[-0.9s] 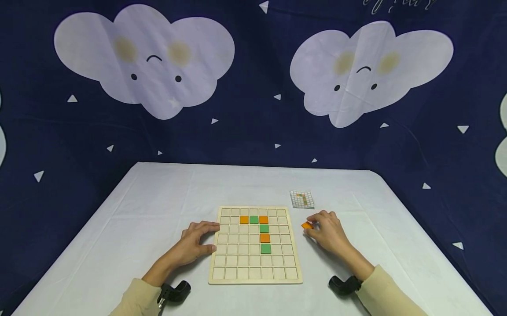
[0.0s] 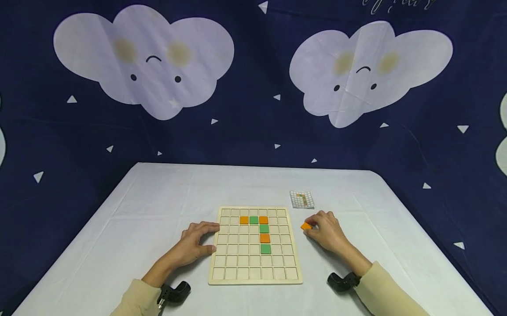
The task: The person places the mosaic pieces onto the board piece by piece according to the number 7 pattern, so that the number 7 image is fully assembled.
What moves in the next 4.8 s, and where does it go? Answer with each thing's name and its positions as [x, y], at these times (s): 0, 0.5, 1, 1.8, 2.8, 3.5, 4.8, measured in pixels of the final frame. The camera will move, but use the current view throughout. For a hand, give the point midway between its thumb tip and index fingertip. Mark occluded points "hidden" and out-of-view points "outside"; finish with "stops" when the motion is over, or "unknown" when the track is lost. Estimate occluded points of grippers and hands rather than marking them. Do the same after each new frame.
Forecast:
orange square mosaic tile: [306, 226] [307, 226] [308, 227] [301, 227] [280, 248] [271, 257] [266, 260]
right hand: [307, 227] [310, 228] [312, 228] [304, 229] [284, 249] [273, 258] [268, 262]

